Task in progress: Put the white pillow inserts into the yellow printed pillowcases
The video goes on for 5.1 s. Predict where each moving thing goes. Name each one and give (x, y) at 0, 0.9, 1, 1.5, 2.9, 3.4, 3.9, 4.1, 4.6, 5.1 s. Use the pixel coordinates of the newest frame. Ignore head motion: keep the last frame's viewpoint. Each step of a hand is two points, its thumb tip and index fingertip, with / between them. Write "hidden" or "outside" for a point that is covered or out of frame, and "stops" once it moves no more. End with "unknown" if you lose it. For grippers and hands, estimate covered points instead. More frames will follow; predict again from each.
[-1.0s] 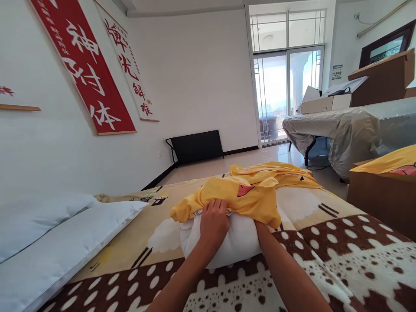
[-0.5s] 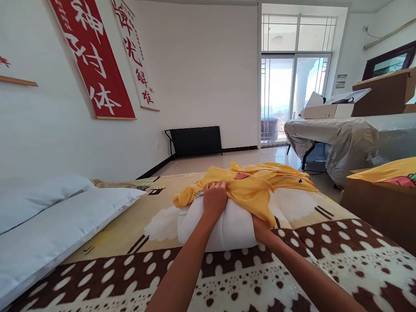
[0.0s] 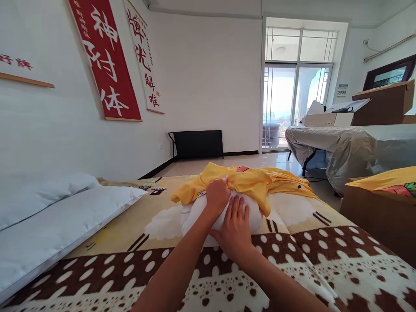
white pillow insert: (221, 212) (237, 203) (235, 207) (242, 210) (262, 202) (236, 209) (263, 210) (277, 206) (244, 211) (249, 205)
yellow rabbit-print pillowcase: (228, 180) (237, 173) (236, 176) (236, 183) (245, 172) (211, 180) (203, 188) (205, 197) (212, 182) (213, 179)
left hand: (225, 185)/(228, 184) (220, 194)/(222, 187) (218, 195)/(221, 185) (211, 197)/(218, 195) (217, 196)/(227, 183) (198, 193)/(198, 180) (226, 206)/(240, 197) (250, 220)/(258, 221) (204, 198)/(214, 185) (201, 198)/(206, 182)
right hand: (214, 225)/(230, 200) (253, 192)/(261, 187) (252, 197)/(253, 195) (219, 225)/(213, 218) (280, 183)/(295, 176) (247, 202)/(258, 180) (237, 209)/(233, 200) unknown

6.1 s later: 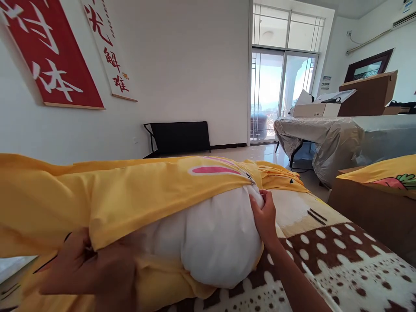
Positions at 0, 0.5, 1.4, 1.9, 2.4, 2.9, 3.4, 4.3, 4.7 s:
white pillow insert: (208, 236) (183, 254) (145, 259) (170, 259) (192, 207) (192, 197) (197, 200) (209, 203) (204, 194)
yellow rabbit-print pillowcase: (143, 199) (150, 200) (145, 211) (142, 217) (143, 244) (152, 237) (150, 238) (207, 249) (196, 244)
left hand: (113, 228)/(100, 262) (132, 213)/(125, 192) (214, 226)/(221, 222) (226, 225)/(233, 224) (233, 241)/(236, 231) (209, 213)/(220, 205) (220, 232)/(220, 231) (197, 239)/(173, 237) (159, 202)/(156, 207)
right hand: (251, 195)/(256, 193) (232, 232)/(222, 224) (200, 249)/(205, 222) unknown

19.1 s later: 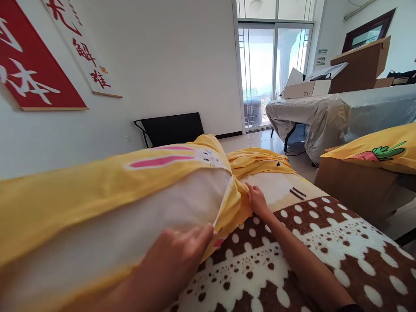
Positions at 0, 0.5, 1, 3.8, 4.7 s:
white pillow insert: (136, 230) (152, 250) (161, 235) (167, 238) (164, 230)
yellow rabbit-print pillowcase: (124, 191) (124, 219) (139, 216) (166, 206) (163, 200)
left hand: (203, 237)/(205, 240) (206, 270)/(222, 253) (242, 221)/(242, 222) (256, 209)/(257, 203) (249, 210)/(245, 209)
right hand: (247, 192)/(243, 183) (216, 231)/(231, 234) (244, 222)/(248, 229) (256, 196)/(256, 197) (258, 200)/(255, 195)

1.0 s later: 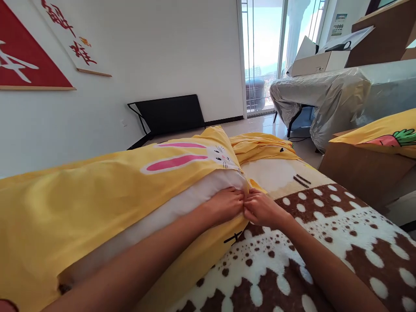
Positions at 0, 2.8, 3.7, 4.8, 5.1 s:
white pillow insert: (156, 223) (164, 225) (161, 217) (157, 222) hidden
yellow rabbit-print pillowcase: (130, 204) (161, 192) (158, 186) (157, 190) hidden
left hand: (243, 208)/(243, 209) (257, 196)/(258, 189) (250, 197)/(246, 196) unknown
right hand: (245, 209)/(249, 217) (258, 183)/(258, 183) (260, 186)/(257, 181) (254, 185)/(256, 185) unknown

